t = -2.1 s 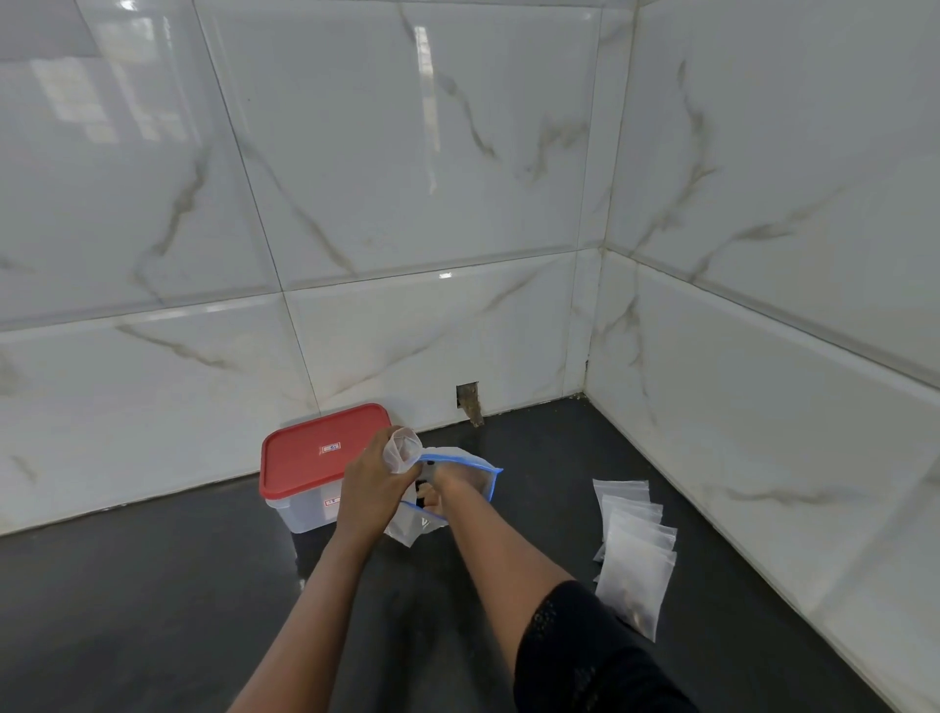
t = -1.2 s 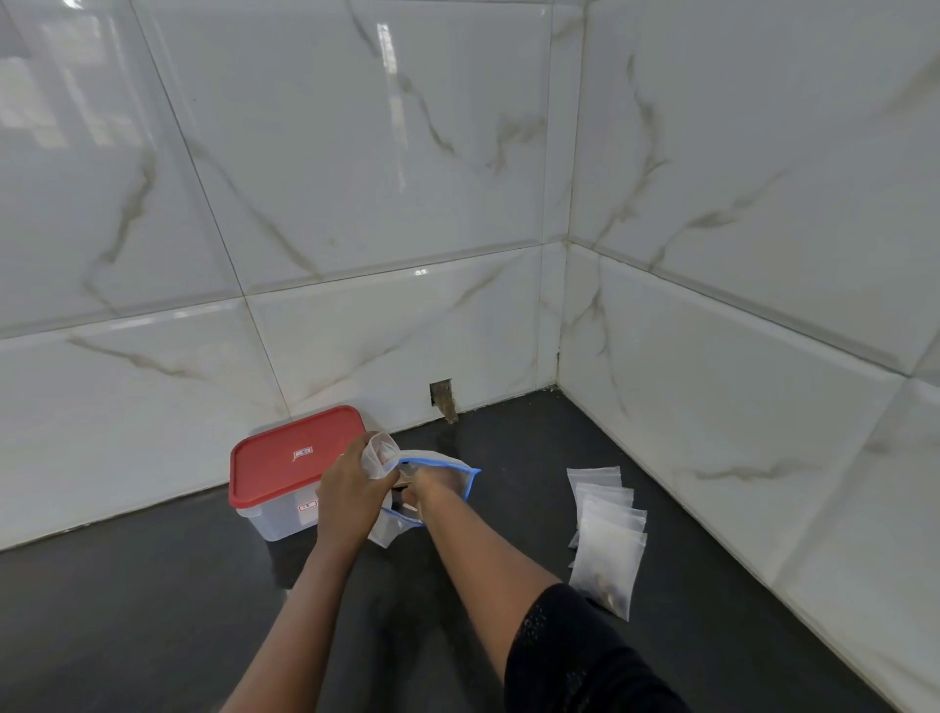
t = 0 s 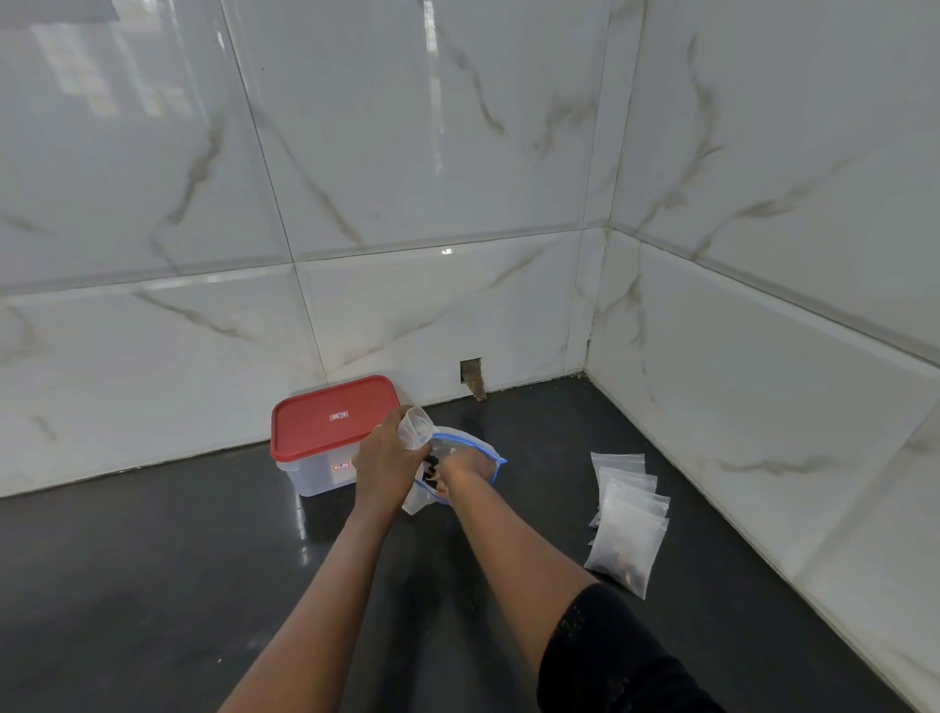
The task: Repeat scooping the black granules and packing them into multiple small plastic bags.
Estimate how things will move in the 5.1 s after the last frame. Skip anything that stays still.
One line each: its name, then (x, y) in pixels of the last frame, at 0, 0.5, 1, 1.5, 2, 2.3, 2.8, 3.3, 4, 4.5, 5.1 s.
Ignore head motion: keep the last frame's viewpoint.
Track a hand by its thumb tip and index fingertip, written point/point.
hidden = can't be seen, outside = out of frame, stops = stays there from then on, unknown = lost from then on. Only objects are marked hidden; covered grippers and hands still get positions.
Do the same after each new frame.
large clear bag with blue zipper: (461, 459) (455, 456) (451, 457) (460, 455) (463, 454) (462, 458) (462, 463) (455, 461) (449, 461) (434, 467) (455, 443)
small clear plastic bag: (416, 444) (412, 443) (404, 445) (417, 443) (420, 437) (417, 440) (419, 444) (414, 444) (402, 455) (386, 458) (414, 449)
small wooden spoon: (438, 475) (428, 476) (426, 466) (430, 469) (469, 455) (492, 444) (456, 409) (444, 411) (433, 480) (412, 486) (440, 474)
left hand: (432, 433)/(409, 409) (432, 432)/(406, 405) (422, 437)/(400, 413) (432, 432)/(412, 410) (435, 430)/(413, 408) (444, 441)/(412, 403) (449, 447)/(412, 404) (440, 440)/(404, 404) (424, 447)/(404, 419) (406, 455)/(393, 425) (418, 466)/(423, 420)
right hand: (451, 459)/(444, 450) (426, 451)/(429, 458) (436, 450)/(423, 453) (448, 452)/(442, 450) (507, 454)/(493, 453) (540, 439)/(517, 441) (490, 409)/(471, 404) (473, 407)/(453, 392) (448, 490)/(446, 471) (426, 474)/(425, 473) (482, 457)/(463, 441)

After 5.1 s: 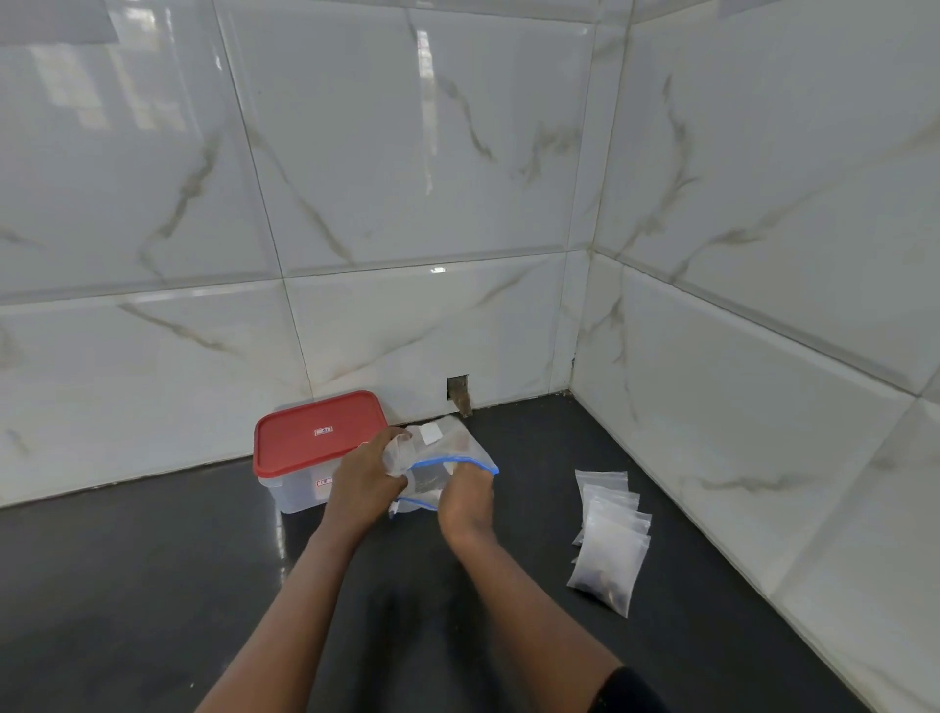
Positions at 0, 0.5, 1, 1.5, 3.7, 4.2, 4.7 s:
large clear bag with blue zipper: (441, 459) (455, 472) (471, 473) (473, 467) (467, 471) stops
small clear plastic bag: (399, 465) (414, 458) (436, 451) (437, 448) (432, 447) (436, 445) (454, 456)
small wooden spoon: (424, 491) (446, 481) hidden hidden (443, 489) hidden hidden
left hand: (403, 482)/(409, 436) (432, 454)/(415, 428) (450, 445)/(439, 426) (450, 441)/(436, 418) (451, 449)/(434, 421) (457, 449)/(437, 420) (462, 457)/(451, 429)

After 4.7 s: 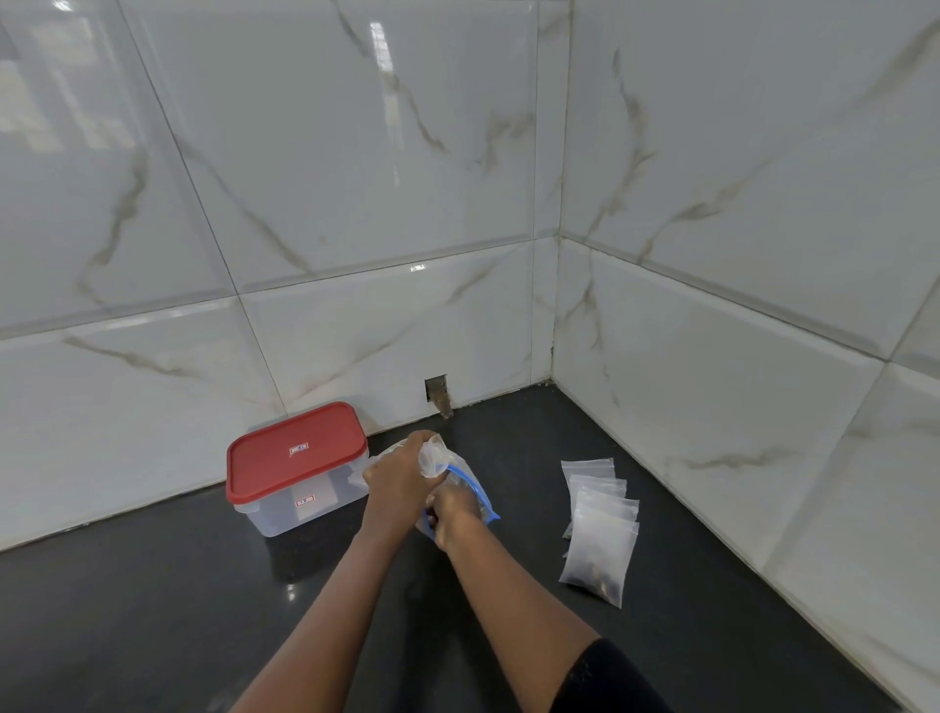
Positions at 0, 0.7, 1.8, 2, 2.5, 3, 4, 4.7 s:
small clear plastic bag: (433, 462) (411, 460) (405, 468) (403, 469) (404, 491) (469, 515) (526, 545) (547, 543)
small wooden spoon: hidden (476, 485) (438, 438) (469, 419) (502, 525) (494, 541) stops
left hand: (441, 462)/(428, 434) (432, 452)/(403, 427) (429, 459)/(396, 432) (425, 469)/(394, 436) (449, 502)/(398, 460) (474, 483)/(474, 475) (501, 501)/(512, 507) (529, 504)/(536, 510)
right hand: (435, 482)/(424, 485) (511, 497)/(490, 490) (450, 445)/(444, 421) (501, 432)/(485, 416) (506, 545)/(505, 545) (517, 487)/(503, 486) (566, 521)/(561, 526) (567, 524)/(559, 526)

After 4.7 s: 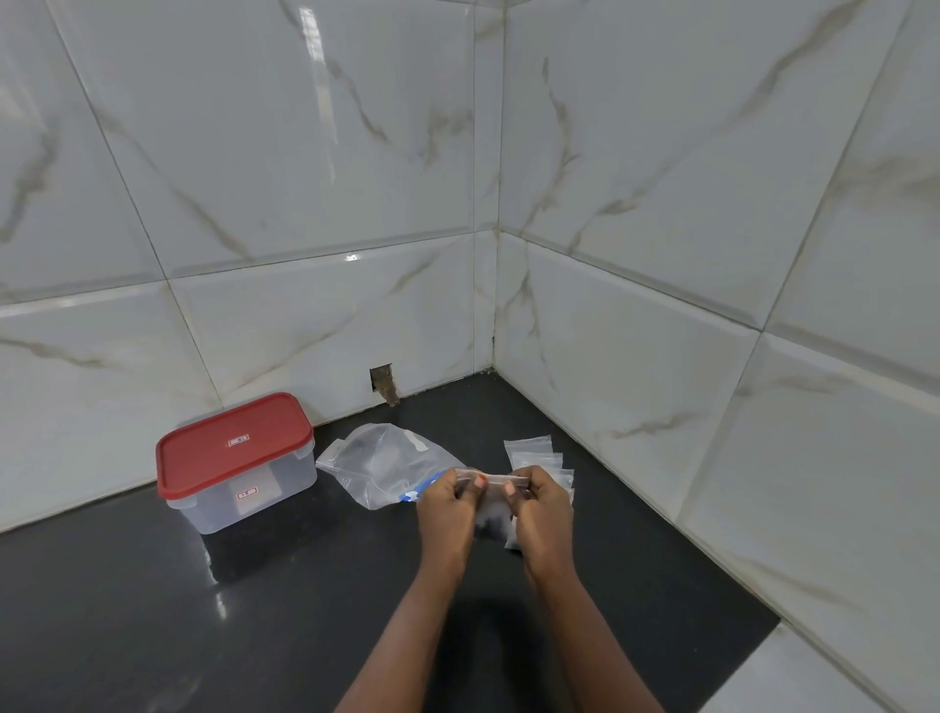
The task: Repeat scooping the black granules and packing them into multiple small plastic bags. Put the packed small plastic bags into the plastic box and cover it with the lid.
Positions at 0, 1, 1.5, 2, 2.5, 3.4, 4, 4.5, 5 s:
large clear bag with blue zipper: (386, 463) (386, 463) (386, 463) (386, 463) (386, 463) (391, 463) (414, 450) (416, 447) (412, 428)
small clear plastic bag: (493, 506) (519, 513) (543, 524) (546, 531) (545, 537) (530, 541) stops
left hand: (476, 475)/(483, 480) (503, 471)/(497, 475) (518, 490)/(521, 484) (520, 491)/(516, 483) (529, 504)/(529, 504) (308, 476)/(295, 452) (346, 452)/(355, 453) (310, 411)/(324, 423) (305, 401)/(316, 415)
right hand: (512, 490)/(504, 491) (551, 482)/(545, 486) (578, 512)/(562, 511) (577, 514)/(571, 519) (567, 518)/(558, 514) (403, 526)/(407, 509) (438, 435)/(438, 425) (474, 372)/(476, 364) (454, 421)/(468, 402)

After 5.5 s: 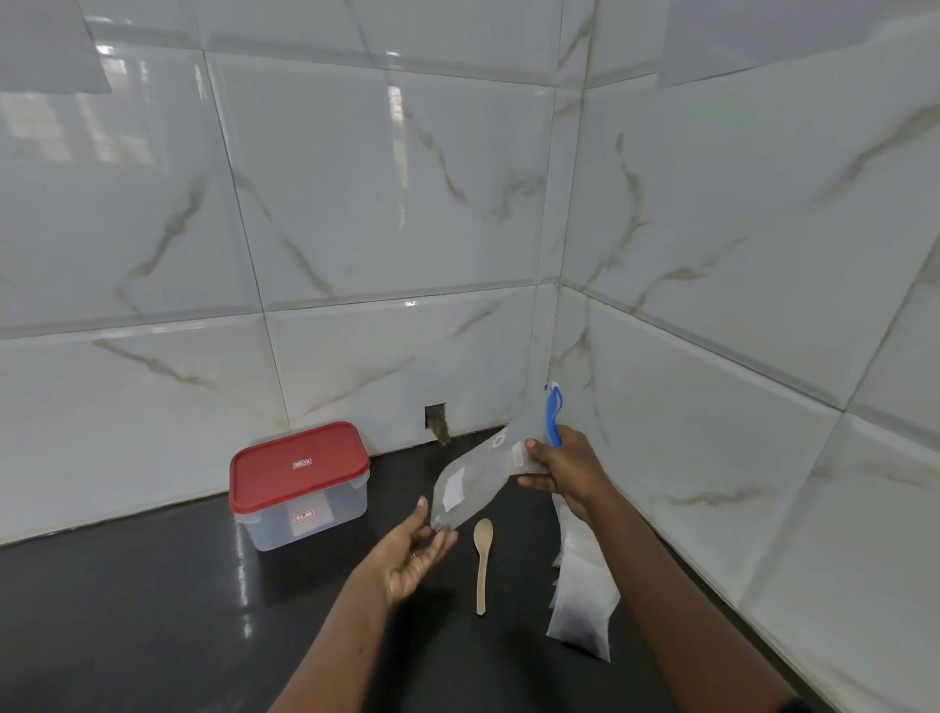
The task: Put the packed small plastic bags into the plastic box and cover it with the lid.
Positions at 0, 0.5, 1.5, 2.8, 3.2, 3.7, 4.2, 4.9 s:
large clear bag with blue zipper: (492, 468) (496, 477) (463, 454) (456, 518) (453, 540) (465, 577) (463, 577) (468, 552)
left hand: (433, 501)/(450, 523) (455, 532)/(470, 552) (437, 514)/(394, 482) (417, 545)/(422, 552) (433, 581)/(443, 570) (429, 570)/(448, 564) (433, 591)/(447, 551) (417, 471)/(421, 474)
right hand: (526, 440)/(530, 431) (513, 433)/(515, 428) (481, 395)/(476, 393) (510, 525)/(505, 525) (482, 568)/(480, 552) (497, 585)/(483, 554) (496, 573)/(487, 552) (502, 468)/(493, 478)

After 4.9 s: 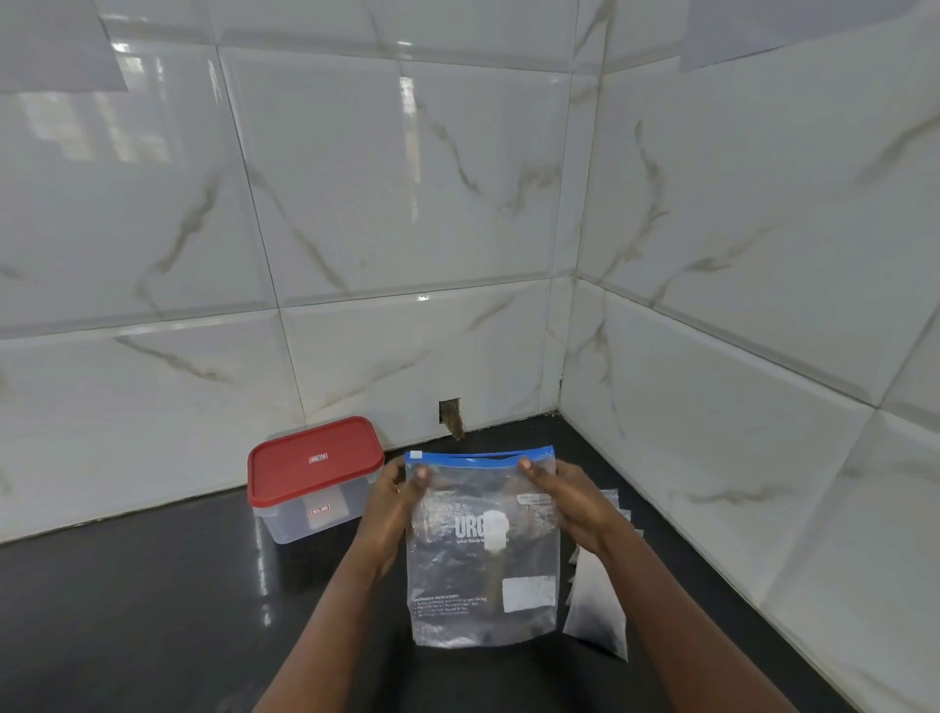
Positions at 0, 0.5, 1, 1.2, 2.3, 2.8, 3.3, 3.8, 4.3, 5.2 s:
large clear bag with blue zipper: (483, 548) (482, 509) (477, 519) (467, 524) (465, 421) (453, 406) stops
clear plastic box with red lid: (316, 478) (316, 478) (316, 478) (316, 478) (316, 478) (316, 478) (316, 478) (337, 484) (405, 584) (407, 596)
left hand: (432, 467)/(436, 470) (413, 434)/(413, 431) (425, 432)/(435, 421) (415, 424)/(433, 419) (396, 364)/(401, 360) (396, 355)/(396, 352) (296, 411)/(281, 404) (279, 491)/(281, 488) (335, 566)/(323, 575) (383, 676)/(345, 559)
right hand: (517, 464)/(508, 474) (533, 433)/(526, 439) (441, 413)/(435, 413) (452, 409)/(439, 409) (505, 423)/(502, 420) (493, 402)/(493, 408) (428, 425)/(424, 425) (396, 466)/(392, 459) (480, 562)/(485, 545) (313, 607)/(366, 622)

